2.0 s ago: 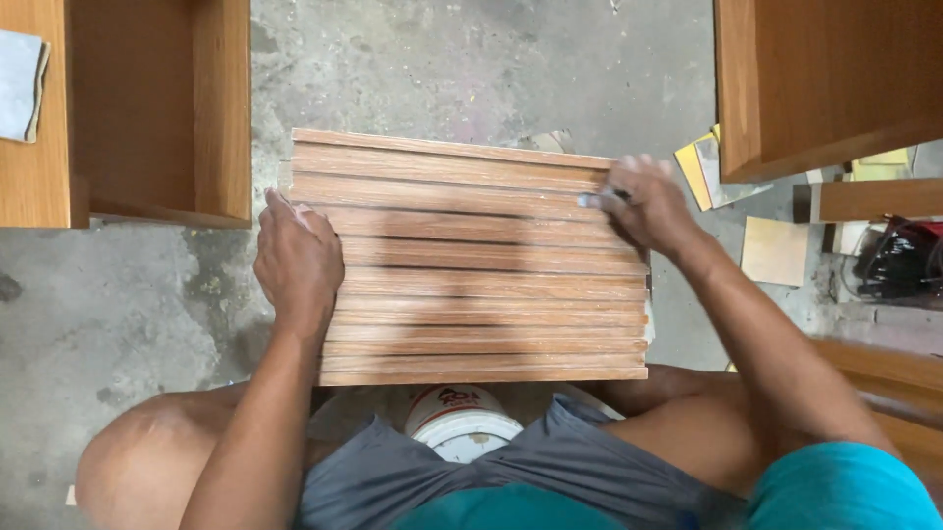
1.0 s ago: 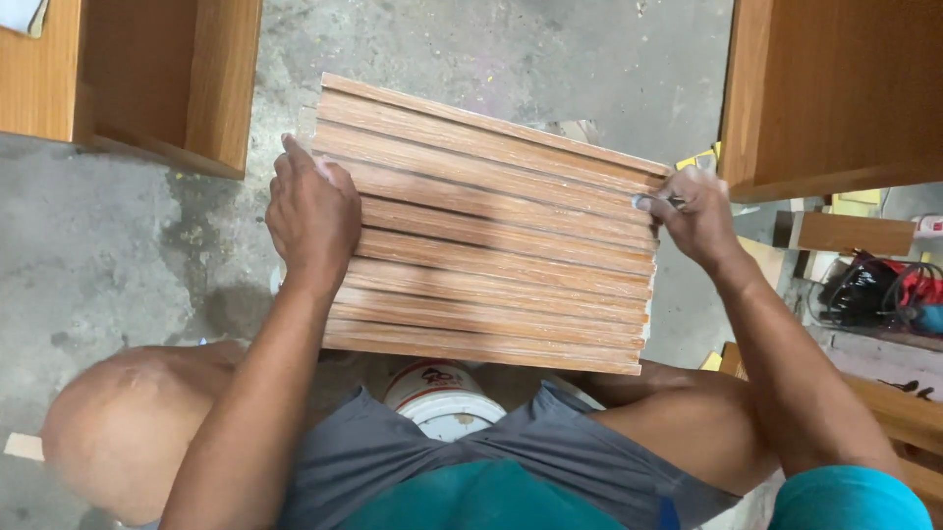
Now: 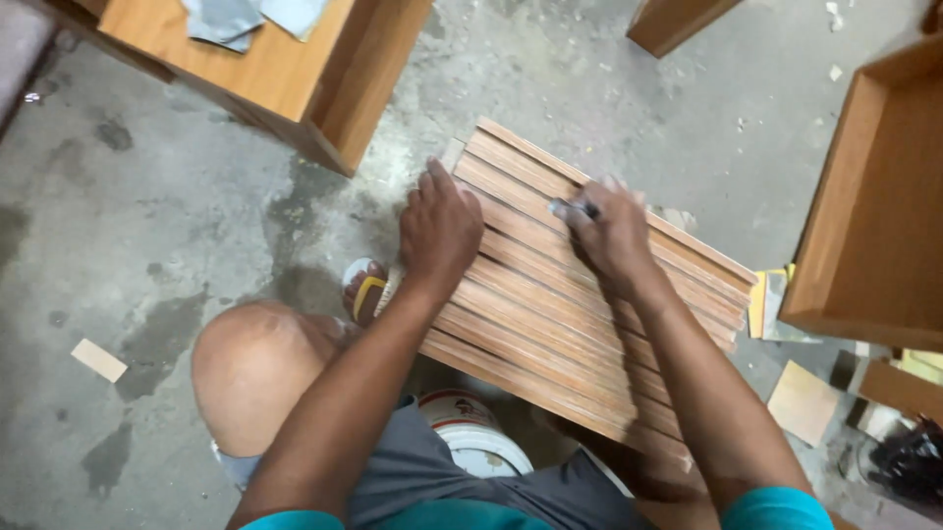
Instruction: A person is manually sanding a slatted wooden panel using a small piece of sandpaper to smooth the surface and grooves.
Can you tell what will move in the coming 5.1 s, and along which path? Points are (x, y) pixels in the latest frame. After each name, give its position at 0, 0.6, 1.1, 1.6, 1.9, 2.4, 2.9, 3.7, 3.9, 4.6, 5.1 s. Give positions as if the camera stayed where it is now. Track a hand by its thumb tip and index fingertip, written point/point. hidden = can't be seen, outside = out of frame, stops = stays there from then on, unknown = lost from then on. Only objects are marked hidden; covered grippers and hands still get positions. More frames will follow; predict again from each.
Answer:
small folded gray sandpaper piece: (566, 209) (714, 292) (652, 259) (609, 240) (589, 234) (491, 179) (459, 165) (454, 164) (520, 195) (679, 282) (735, 317)
right hand: (561, 214)/(576, 214) (708, 297)/(726, 299) (656, 271)/(655, 263) (613, 254)/(608, 242) (596, 251)/(588, 236) (506, 199)/(493, 184) (474, 189)/(464, 170) (468, 180)/(455, 165) (517, 208)/(507, 195) (682, 296)/(675, 286) (733, 322)/(722, 319)

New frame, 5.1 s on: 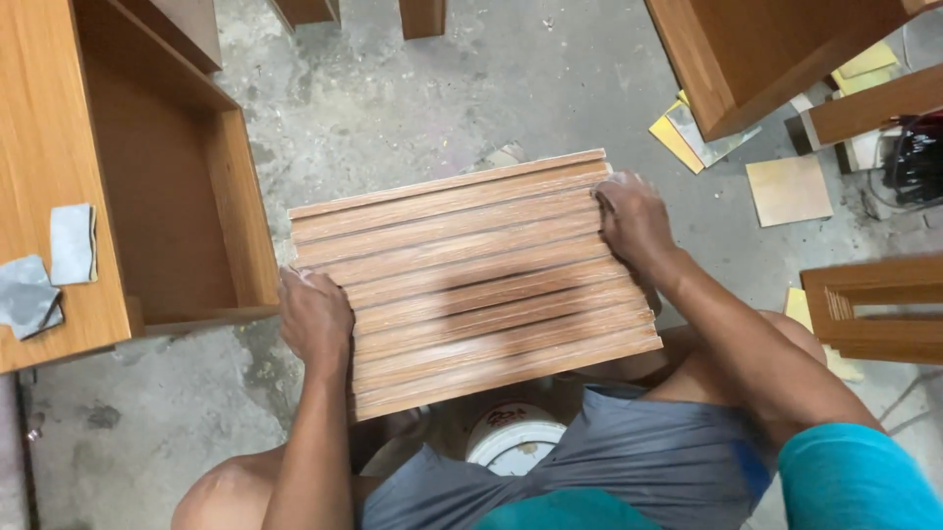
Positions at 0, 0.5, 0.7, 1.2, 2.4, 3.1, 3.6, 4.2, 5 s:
small folded gray sandpaper piece: (601, 191) (546, 191) (580, 191) (410, 227) (574, 199) (523, 213) (489, 190) (369, 219) (281, 240)
left hand: (312, 275)/(284, 269) (306, 276)/(280, 271) (309, 276)/(283, 270) (306, 276)/(279, 269) (307, 280)/(280, 275) (309, 280)/(285, 273) (307, 282)/(280, 276) (297, 284)/(264, 278) (300, 283)/(267, 275)
right hand: (602, 197)/(596, 200) (547, 201)/(540, 202) (576, 201)/(569, 197) (433, 239)/(405, 236) (581, 208)/(558, 199) (544, 222)/(521, 213) (499, 197)/(485, 194) (401, 233)/(365, 221) (297, 244)/(283, 241)

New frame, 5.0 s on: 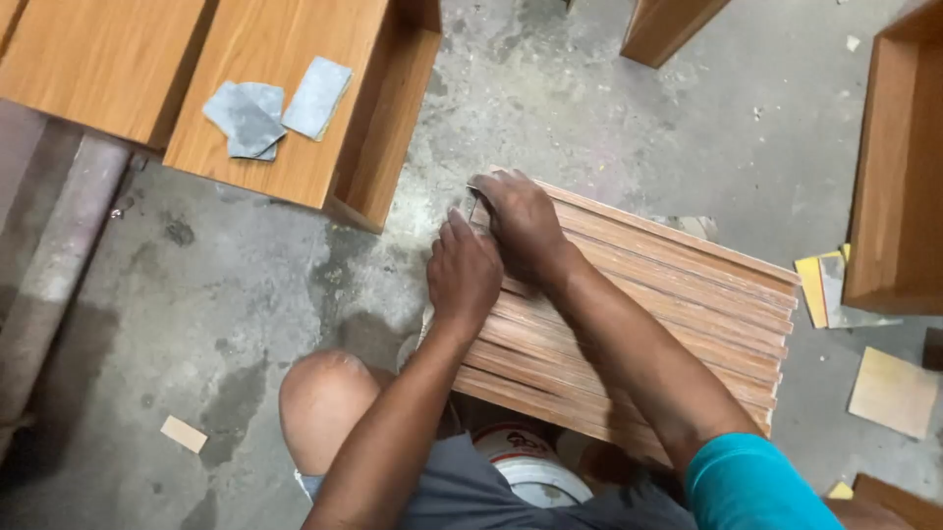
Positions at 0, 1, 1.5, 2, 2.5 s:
small folded gray sandpaper piece: (477, 185) (612, 229) (679, 251) (710, 264) (729, 274)
right hand: (488, 197)/(479, 188) (621, 237)/(609, 231) (690, 260)/(676, 253) (727, 276)/(714, 268) (741, 285)/(725, 278)

